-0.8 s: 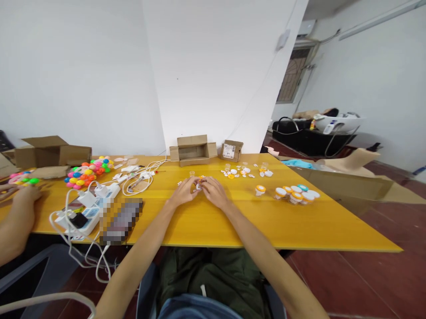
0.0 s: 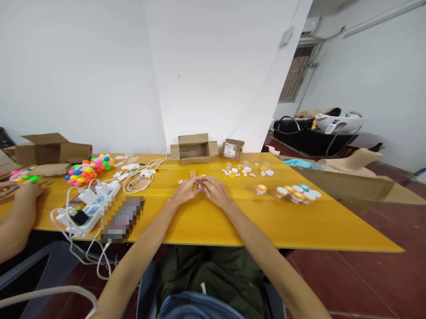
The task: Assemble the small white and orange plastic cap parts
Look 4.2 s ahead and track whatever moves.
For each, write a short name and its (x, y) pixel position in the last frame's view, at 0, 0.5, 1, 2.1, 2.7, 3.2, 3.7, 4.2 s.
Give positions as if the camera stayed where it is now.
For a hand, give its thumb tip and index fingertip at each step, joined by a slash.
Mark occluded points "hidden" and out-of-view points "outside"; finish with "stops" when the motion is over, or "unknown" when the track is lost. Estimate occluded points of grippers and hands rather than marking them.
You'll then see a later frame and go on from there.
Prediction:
left hand: (201, 190)/(204, 181) (198, 183)/(196, 179) (197, 187)/(195, 182) (198, 192)/(198, 190) stops

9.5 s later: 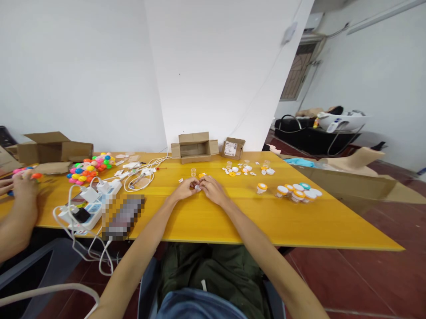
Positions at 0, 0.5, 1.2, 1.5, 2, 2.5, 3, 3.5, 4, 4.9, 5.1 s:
right hand: (199, 187)/(197, 190) (200, 185)/(198, 188) (205, 186)/(203, 188) (205, 186)/(203, 188) (204, 186)/(202, 188) (203, 186)/(200, 188) (199, 186)/(197, 188) (198, 187)/(197, 189) (199, 187)/(197, 190) (201, 186)/(199, 189) (206, 182)/(202, 185)

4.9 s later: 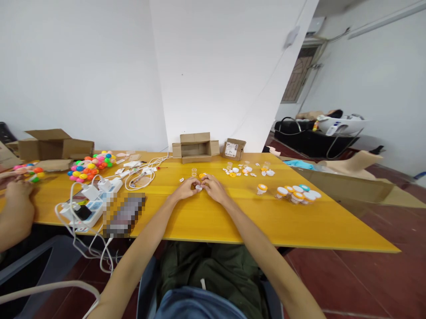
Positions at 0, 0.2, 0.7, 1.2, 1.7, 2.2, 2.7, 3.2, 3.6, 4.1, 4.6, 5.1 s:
right hand: (201, 186)/(199, 188) (206, 182)/(203, 185) (209, 184)/(207, 186) (208, 185)/(202, 187) (206, 183)/(203, 185) (201, 185)/(198, 187) stops

